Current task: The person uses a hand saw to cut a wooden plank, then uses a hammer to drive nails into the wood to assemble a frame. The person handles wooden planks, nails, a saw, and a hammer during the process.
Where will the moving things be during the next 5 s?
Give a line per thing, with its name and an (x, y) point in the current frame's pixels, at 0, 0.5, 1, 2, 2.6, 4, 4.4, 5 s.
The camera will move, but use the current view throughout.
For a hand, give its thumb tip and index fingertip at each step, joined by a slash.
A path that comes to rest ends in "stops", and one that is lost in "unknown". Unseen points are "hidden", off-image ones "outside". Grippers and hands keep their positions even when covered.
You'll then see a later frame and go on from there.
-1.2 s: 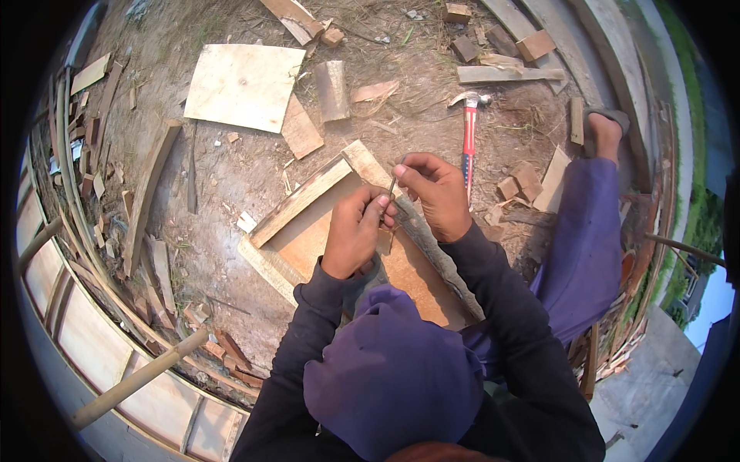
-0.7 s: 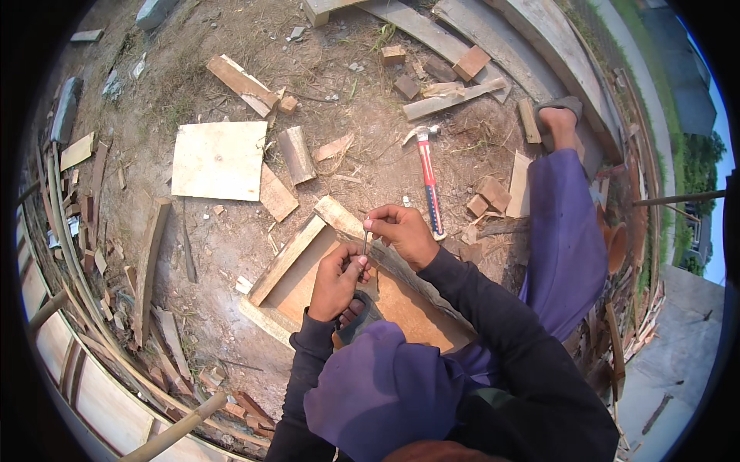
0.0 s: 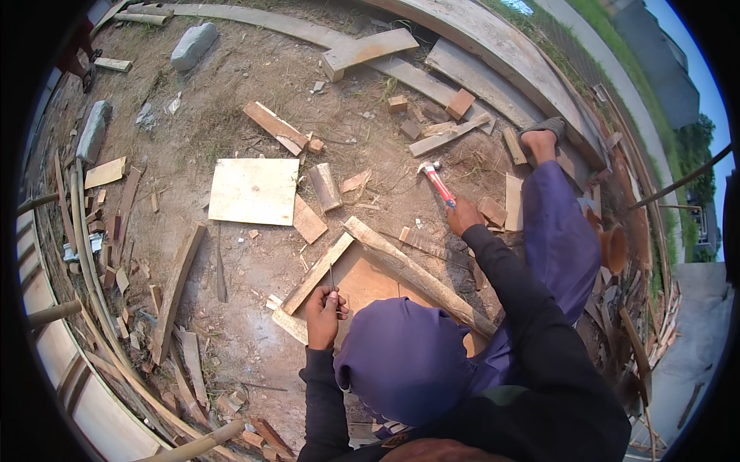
claw hammer with red handle: (444, 192) (615, 187) hidden hidden hidden (546, 321) stops
steel nails: (333, 281) (312, 263) (284, 318) (297, 336) (270, 318) hidden hidden hidden
left hand: (335, 292)/(340, 290) (321, 281)/(321, 280) (297, 329)/(299, 324) (288, 338)/(287, 327) (256, 315)/(262, 308) (497, 165)/(492, 161) (514, 218)/(512, 216) (512, 214)/(512, 212)
right hand: (448, 211)/(459, 206) (612, 196)/(607, 208) (598, 214)/(595, 225) (557, 253)/(558, 262) (521, 281)/(522, 287) (576, 266)/(571, 266) (559, 277)/(559, 274) (559, 280)/(561, 277)

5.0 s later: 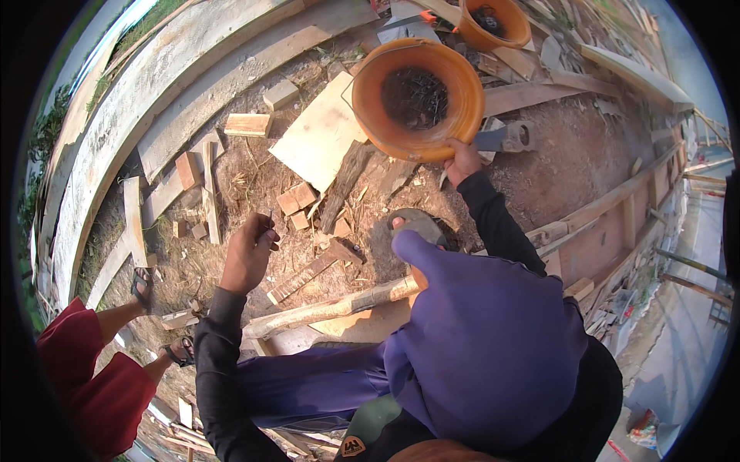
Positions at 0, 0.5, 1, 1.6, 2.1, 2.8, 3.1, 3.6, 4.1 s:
steel nails: hidden hidden (321, 233) (317, 231) (314, 230) (353, 209) (427, 148) hidden hidden
large orange bucket of nails: (417, 99) (415, 105) (429, 95) (439, 116) (436, 117) (433, 115) (432, 114) (420, 117) (417, 120)
left hand: (272, 233)/(272, 228) (298, 232)/(298, 225) (312, 235)/(310, 229) (294, 239)/(295, 232) (308, 237)/(305, 230) (351, 214)/(351, 202) (419, 165)/(416, 155) (399, 116)/(399, 113) (398, 109)/(404, 100)
right hand: (447, 139)/(449, 130) (447, 149)/(448, 138) (454, 133)/(452, 131) (445, 170)/(443, 162) (447, 164)/(446, 156) (446, 161)/(446, 154) (444, 162)/(443, 155) (439, 163)/(437, 156) (436, 165)/(432, 159)

